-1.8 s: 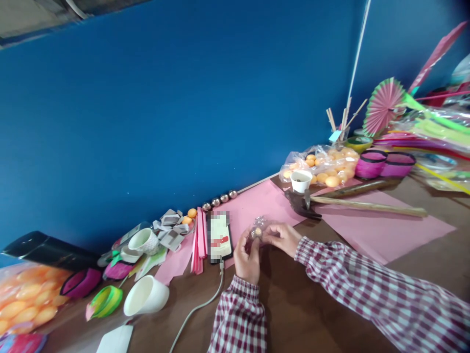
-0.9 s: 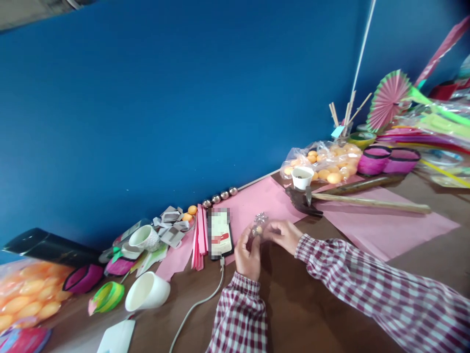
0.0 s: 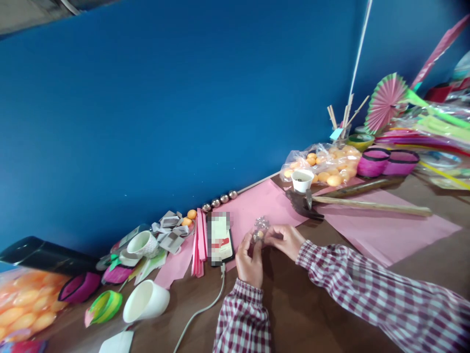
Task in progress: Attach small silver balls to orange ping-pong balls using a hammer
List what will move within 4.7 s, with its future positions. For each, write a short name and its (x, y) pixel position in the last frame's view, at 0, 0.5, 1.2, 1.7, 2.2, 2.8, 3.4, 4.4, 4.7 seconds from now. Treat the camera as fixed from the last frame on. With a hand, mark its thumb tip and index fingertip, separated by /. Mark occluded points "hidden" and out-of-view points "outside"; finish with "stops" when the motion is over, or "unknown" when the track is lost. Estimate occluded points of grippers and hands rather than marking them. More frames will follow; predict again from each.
orange ping-pong ball studded with silver tacks: (258, 236) (258, 236) (258, 237) (258, 235) (257, 238) (245, 242) (252, 244) (250, 238) (250, 238)
left hand: (260, 242)/(254, 229) (261, 241)/(255, 229) (259, 241)/(254, 228) (256, 240)/(254, 229) (255, 240)/(253, 229) (242, 239)/(246, 234) (241, 240)/(247, 230) (244, 237)/(244, 228) (248, 238)/(244, 227)
right hand: (264, 240)/(266, 243) (264, 239)/(266, 240) (264, 242)/(257, 228) (263, 243)/(256, 226) (259, 245)/(253, 231) (267, 219)/(264, 221) (272, 213)/(268, 212) (259, 240)/(260, 239) (261, 237)/(258, 236)

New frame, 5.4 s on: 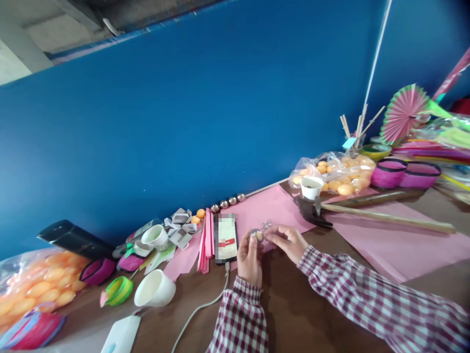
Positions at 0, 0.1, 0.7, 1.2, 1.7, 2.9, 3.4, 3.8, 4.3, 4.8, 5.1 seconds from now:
right hand: (268, 236)/(265, 236) (268, 236)/(266, 237) (267, 238)/(267, 241) (266, 237)/(268, 242) (267, 238)/(268, 243) (266, 240)/(268, 244) (266, 240)/(268, 244) (266, 240)/(262, 231) (265, 240)/(262, 232) (265, 244)/(260, 230) (266, 247)/(259, 232)

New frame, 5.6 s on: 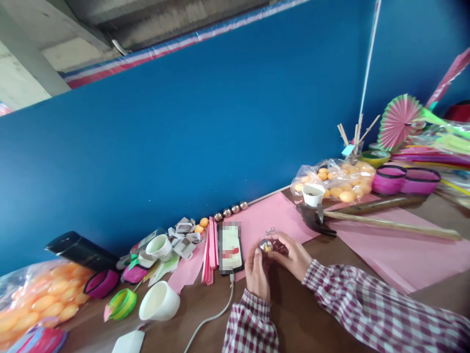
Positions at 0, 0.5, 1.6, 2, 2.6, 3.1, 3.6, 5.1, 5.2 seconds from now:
orange ping-pong ball studded with silver tacks: (266, 246) (266, 250) (263, 258) (267, 259) (269, 256) (267, 254) (266, 254) (261, 246) (262, 247)
left hand: (258, 249)/(259, 238) (269, 251)/(268, 240) (257, 250)/(267, 252) (262, 251)/(270, 250) (265, 250)/(269, 248) (264, 249)/(267, 244) (260, 249)/(264, 242) (258, 248)/(256, 240) (259, 248)/(256, 240)
right hand: (269, 252)/(265, 240) (273, 261)/(262, 246) (272, 243)/(266, 236) (277, 236)/(268, 231) (281, 233)/(277, 233) (282, 233)/(281, 232) (283, 231)/(283, 235) (273, 245)/(270, 246) (273, 245)/(270, 247)

